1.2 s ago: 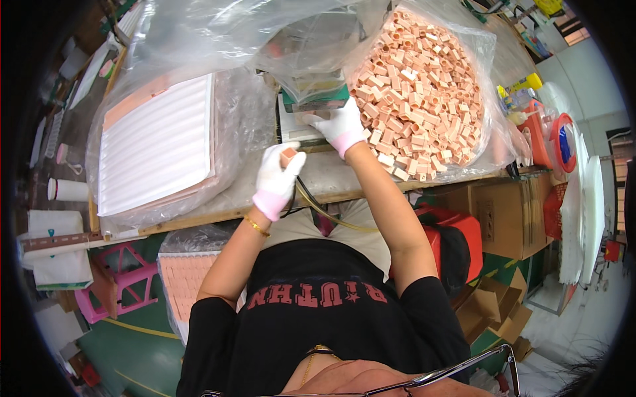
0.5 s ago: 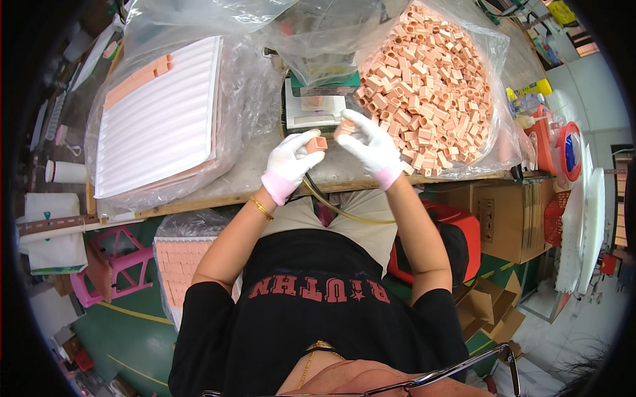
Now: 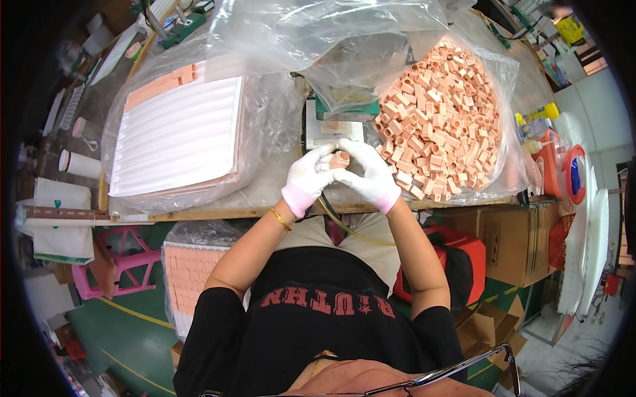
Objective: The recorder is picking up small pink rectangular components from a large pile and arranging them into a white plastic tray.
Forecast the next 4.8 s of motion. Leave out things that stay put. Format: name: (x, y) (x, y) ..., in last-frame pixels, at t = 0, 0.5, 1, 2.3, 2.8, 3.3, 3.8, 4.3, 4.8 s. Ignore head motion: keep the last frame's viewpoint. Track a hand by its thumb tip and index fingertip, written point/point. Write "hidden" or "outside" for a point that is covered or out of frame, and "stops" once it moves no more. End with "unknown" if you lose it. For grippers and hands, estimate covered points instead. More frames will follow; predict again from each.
pink rectangular tube: hidden hidden hidden (332, 168) (317, 169) (344, 167) (328, 135) (314, 109) (315, 110)
pink rectangular tube: hidden hidden hidden (347, 172) (355, 165) (362, 158) (350, 157) (342, 126) (343, 125)
left hand: (342, 173)/(336, 146) (206, 80)/(214, 57) (204, 81)/(210, 65) (345, 188)/(344, 160) (326, 176)/(326, 164) (344, 180)/(346, 161) (343, 173)/(341, 140) (316, 128)/(310, 104) (323, 125)/(313, 100)
right hand: (340, 175)/(341, 152) (344, 133)/(352, 120) (402, 158)/(406, 150) (345, 181)/(348, 161) (351, 131)/(362, 113) (375, 156)/(375, 143) (349, 165)/(356, 149) (341, 130)/(347, 118) (346, 133)/(352, 122)

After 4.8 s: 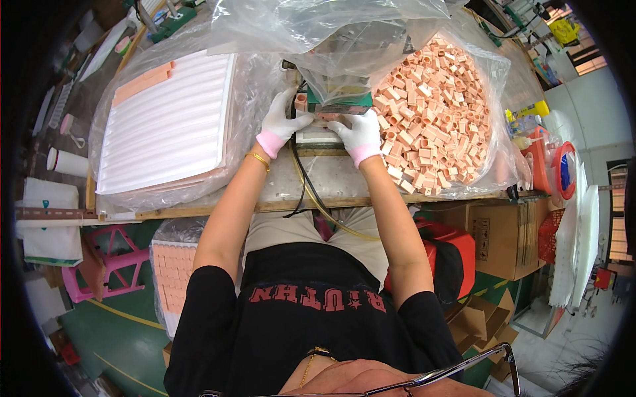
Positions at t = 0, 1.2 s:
pink rectangular tube: (301, 102) (254, 198)
pink rectangular tube: (329, 117) (319, 167)
left hand: (309, 117)/(299, 92) (260, 204)/(261, 189)
right hand: (333, 126)/(339, 114) (313, 180)/(313, 159)

